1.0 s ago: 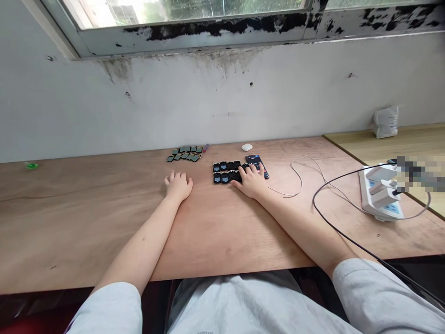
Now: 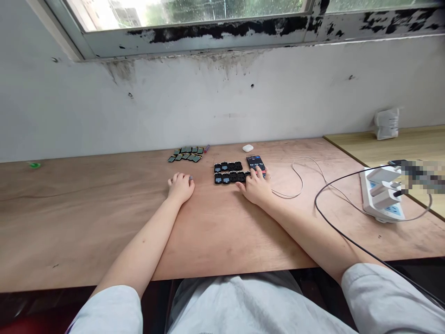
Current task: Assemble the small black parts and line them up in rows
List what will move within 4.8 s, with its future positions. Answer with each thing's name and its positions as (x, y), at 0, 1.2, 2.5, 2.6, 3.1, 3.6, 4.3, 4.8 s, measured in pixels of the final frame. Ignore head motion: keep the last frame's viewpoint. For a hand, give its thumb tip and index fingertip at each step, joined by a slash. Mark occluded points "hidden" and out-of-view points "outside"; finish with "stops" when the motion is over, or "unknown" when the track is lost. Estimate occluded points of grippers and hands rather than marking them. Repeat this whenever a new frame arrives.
black plastic housing: hidden (222, 199) (228, 195) (229, 195) (226, 190) (208, 166) (217, 167) (217, 168)
small blue insert: hidden (211, 188) hidden hidden (222, 192) hidden hidden hidden
left hand: (191, 181)/(191, 179) (211, 187)/(214, 183) (222, 200)/(229, 197) (223, 201)/(228, 198) (219, 195)/(224, 191) (210, 168)/(208, 171) (215, 168)/(217, 169) (196, 177)/(197, 171)
right hand: (238, 182)/(247, 180) (230, 202)/(223, 199) (231, 199)/(226, 193) (231, 199)/(225, 193) (232, 196)/(224, 181) (235, 195)/(224, 185) (233, 194)/(227, 191) (240, 181)/(242, 177)

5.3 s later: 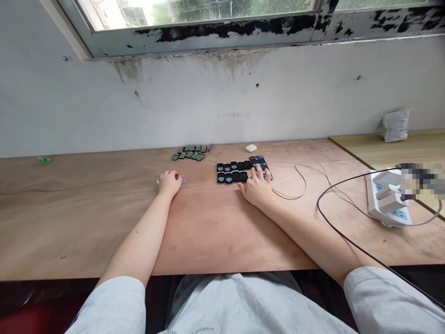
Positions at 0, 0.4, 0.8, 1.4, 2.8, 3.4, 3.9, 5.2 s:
black plastic housing: hidden hidden (227, 194) (230, 193) (233, 192) (233, 192) (223, 178) (220, 178)
small blue insert: hidden hidden (205, 179) (227, 191) hidden hidden hidden hidden
left hand: (180, 176)/(181, 177) (177, 172)/(178, 174) (202, 178)/(205, 176) (226, 189)/(226, 191) (228, 197)/(231, 197) (225, 195)/(232, 196) (216, 185)/(220, 182) (217, 186)/(217, 176)
right hand: (239, 183)/(243, 177) (231, 196)/(233, 196) (232, 202)/(228, 195) (234, 197)/(227, 189) (234, 197)/(229, 190) (234, 196)/(228, 189) (237, 192)/(229, 180) (235, 180)/(241, 168)

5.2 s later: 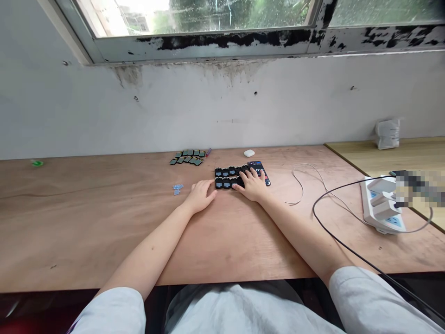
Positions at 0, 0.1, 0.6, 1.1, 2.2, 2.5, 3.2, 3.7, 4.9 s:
black plastic housing: (245, 168) (245, 168) hidden hidden (229, 200) (227, 203) (228, 200) stops
small blue insert: hidden hidden hidden hidden (209, 189) (222, 195) (226, 199) stops
left hand: (215, 191)/(215, 181) (208, 186)/(207, 179) (181, 184)/(176, 187) (182, 185)/(181, 186) (211, 186)/(208, 186) (225, 195)/(221, 196) (224, 206)/(228, 202) stops
right hand: (233, 185)/(239, 173) (233, 185)/(240, 173) (235, 189)/(242, 180) (240, 186)/(247, 184) (229, 208)/(227, 203) (235, 204)/(227, 201) (234, 202)/(226, 197) stops

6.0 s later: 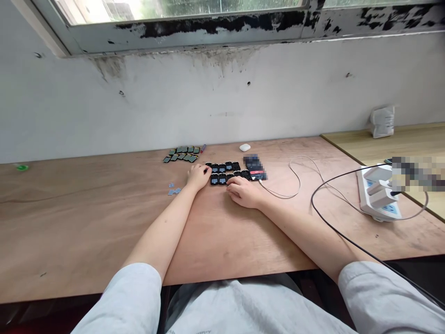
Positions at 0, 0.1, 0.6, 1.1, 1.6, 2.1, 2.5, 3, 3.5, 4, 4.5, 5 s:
black plastic housing: (245, 174) (245, 174) hidden hidden hidden (221, 194) (226, 193) (224, 194) (224, 194) (225, 194) (224, 194) (203, 178)
small blue insert: hidden hidden hidden hidden (179, 189) (214, 191) (224, 192) (224, 193) (224, 194) (224, 193) (223, 194) hidden
left hand: (210, 169)/(210, 171) (211, 169)/(211, 169) (212, 171)/(214, 165) (187, 188)/(181, 179) (179, 189)/(180, 189) (214, 190)/(217, 184) (219, 191)/(224, 191) (222, 197)/(227, 191) (218, 197)/(226, 193) (219, 198)/(226, 197) (219, 198)/(224, 197) (204, 184)/(203, 183)
right hand: (232, 193)/(227, 193) (232, 192)/(228, 193) (238, 181)/(237, 182) (235, 183)/(239, 182) (225, 203)/(222, 199) (231, 196)/(225, 197) (230, 197)/(227, 193) (230, 197)/(227, 195) (230, 197)/(227, 196) (230, 197)/(228, 197) (230, 197)/(227, 196) (233, 191)/(229, 192)

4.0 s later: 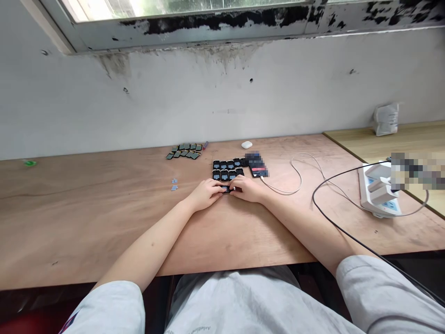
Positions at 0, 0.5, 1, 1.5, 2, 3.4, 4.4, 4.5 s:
black plastic housing: (227, 189) (226, 189) (205, 174) (212, 175) (216, 175) stops
black plastic housing: (244, 162) (244, 162) (244, 162) (244, 162) (244, 162) hidden (222, 194) (222, 193)
left hand: (221, 193)/(228, 192) (221, 193)/(225, 192) (206, 180)/(205, 179) (213, 185)/(213, 177) (214, 187)/(216, 177) (181, 179)/(176, 179) (207, 179)/(206, 173) (211, 181)/(211, 174)
right hand: (232, 192)/(229, 192) (231, 192)/(229, 191) (235, 186)/(231, 187) (233, 190)/(231, 193) (236, 174)/(237, 167) (237, 177)/(244, 175) (229, 196)/(221, 193) (229, 196)/(221, 193)

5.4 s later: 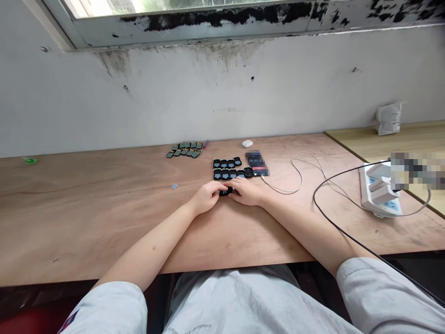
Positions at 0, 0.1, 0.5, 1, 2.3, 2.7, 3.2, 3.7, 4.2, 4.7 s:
black plastic housing: (225, 192) (226, 191) (226, 191) (229, 189) (228, 190) (227, 191) (228, 191) (228, 189) (228, 190) (205, 166)
left hand: (218, 192)/(228, 191) (219, 192)/(228, 191) (221, 194)/(229, 188) (223, 196)/(228, 194) (222, 197)/(230, 191) (222, 199)/(229, 191) (224, 198)/(226, 195) (223, 196)/(228, 195) (224, 197)/(227, 195) (206, 170)/(206, 168)

